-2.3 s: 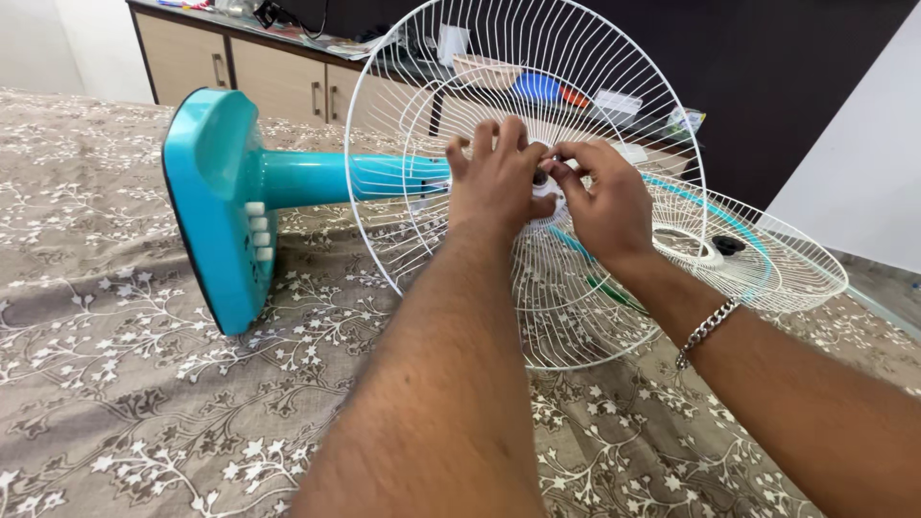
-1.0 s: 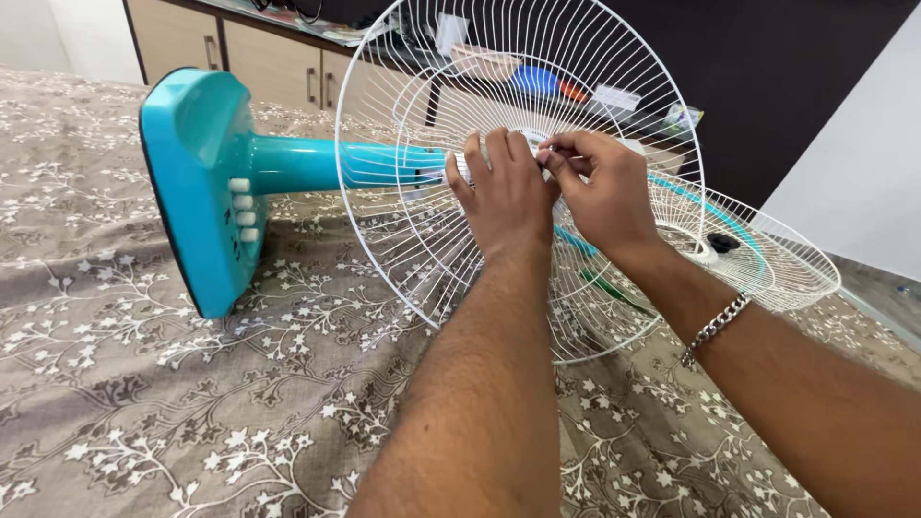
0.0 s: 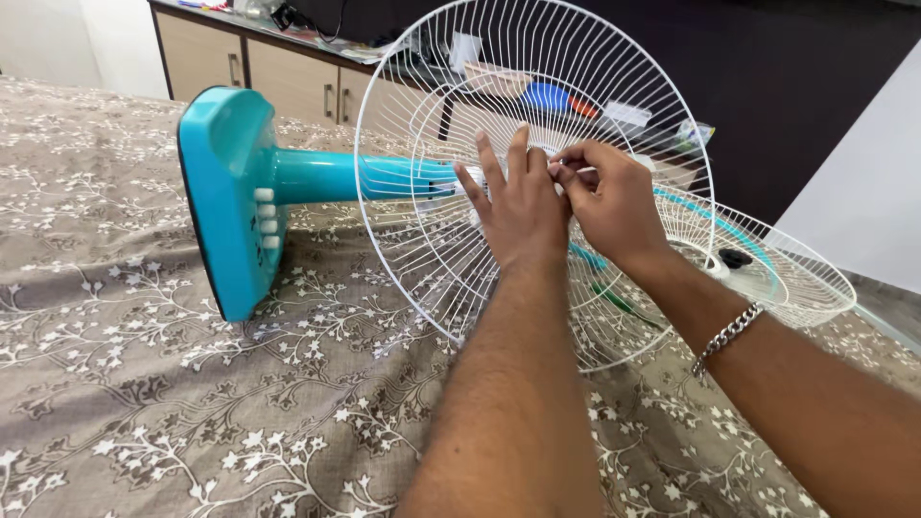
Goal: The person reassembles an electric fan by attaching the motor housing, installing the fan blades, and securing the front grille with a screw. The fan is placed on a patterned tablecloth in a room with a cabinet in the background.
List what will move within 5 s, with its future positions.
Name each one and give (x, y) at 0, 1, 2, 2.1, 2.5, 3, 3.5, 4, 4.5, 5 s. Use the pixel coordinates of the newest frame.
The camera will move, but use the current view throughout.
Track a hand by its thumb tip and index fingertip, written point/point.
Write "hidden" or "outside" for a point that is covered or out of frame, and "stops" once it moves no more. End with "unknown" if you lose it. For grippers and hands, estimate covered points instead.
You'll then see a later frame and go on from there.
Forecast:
white wire rear grille: (535, 181) (536, 182) (531, 183) (533, 184) (534, 183) (533, 186) (542, 179) (545, 188) (530, 176) (517, 168)
left hand: (553, 184)/(537, 157) (563, 220)/(521, 163) (543, 168)/(511, 159) (543, 169)/(517, 165) (561, 188)/(535, 169) (551, 220)/(550, 173) (539, 216)/(559, 156) (387, 134)/(354, 136) (363, 134)/(384, 174) (341, 125)/(365, 164)
right hand: (558, 167)/(556, 161) (558, 172)/(553, 162) (559, 165)/(556, 160) (559, 165)/(556, 160) (560, 166)/(557, 166) (561, 164)/(562, 164) (569, 163)/(568, 163) (680, 210)/(736, 195) (679, 218)/(666, 230) (665, 212)/(656, 226)

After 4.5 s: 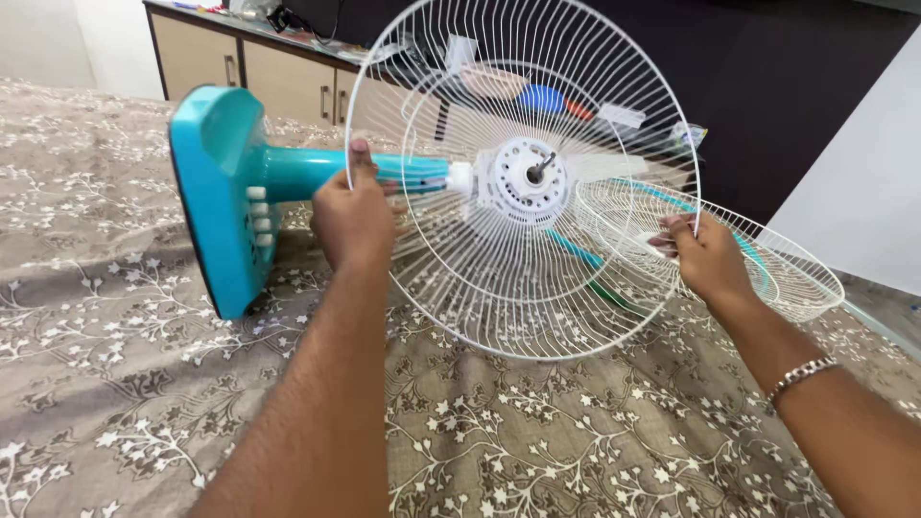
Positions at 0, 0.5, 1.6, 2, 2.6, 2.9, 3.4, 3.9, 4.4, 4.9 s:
teal table fan body with white motor: (305, 173) (305, 173) (305, 173) (305, 173) (305, 173) (296, 178) (296, 182) (284, 179) (266, 181) (263, 173)
white wire rear grille: (524, 174) (511, 166) (510, 175) (508, 173) (506, 175) (505, 173) (521, 183) (517, 184) (519, 182) (515, 175)
white plastic lock nut: (534, 174) (534, 174) (525, 178) stops
left hand: (361, 135)/(381, 174) (339, 126)/(363, 164) (524, 221)/(520, 140) (523, 217)/(523, 145) (518, 212)/(515, 134) (516, 208)/(512, 133) (532, 207)/(513, 130) (469, 141)/(399, 61) (330, 139)/(329, 128) (330, 156)/(322, 133)
right hand: (672, 214)/(660, 226) (658, 208)/(650, 221) (636, 235)/(692, 183) (641, 237)/(695, 173) (554, 195)/(564, 164) (527, 170)/(519, 158) (536, 150)/(527, 140) (536, 163)/(528, 151) (540, 156)/(537, 155) (535, 148)/(540, 151)

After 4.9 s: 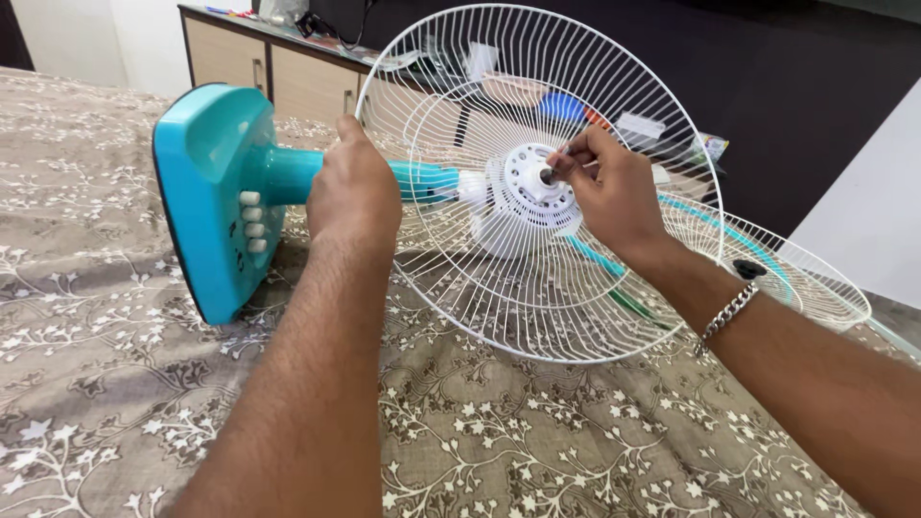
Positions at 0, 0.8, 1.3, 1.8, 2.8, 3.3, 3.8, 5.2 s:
teal table fan body with white motor: (295, 176) (297, 182) (317, 185) stops
white plastic lock nut: (547, 177) (547, 177) (546, 195) (545, 193) (543, 189) (562, 196) (553, 198) hidden
left hand: (356, 160)/(349, 137) (357, 173)/(337, 136) (564, 223)/(519, 176) (546, 204)/(518, 171) (537, 213)/(549, 127) (577, 215)/(535, 139) (562, 218)/(552, 146) (553, 187)/(531, 159)
right hand: (558, 156)/(562, 159) (548, 179)/(556, 179) (554, 177)/(557, 176) (553, 177)/(556, 176) (559, 172)/(560, 170) (561, 174)/(559, 172) stops

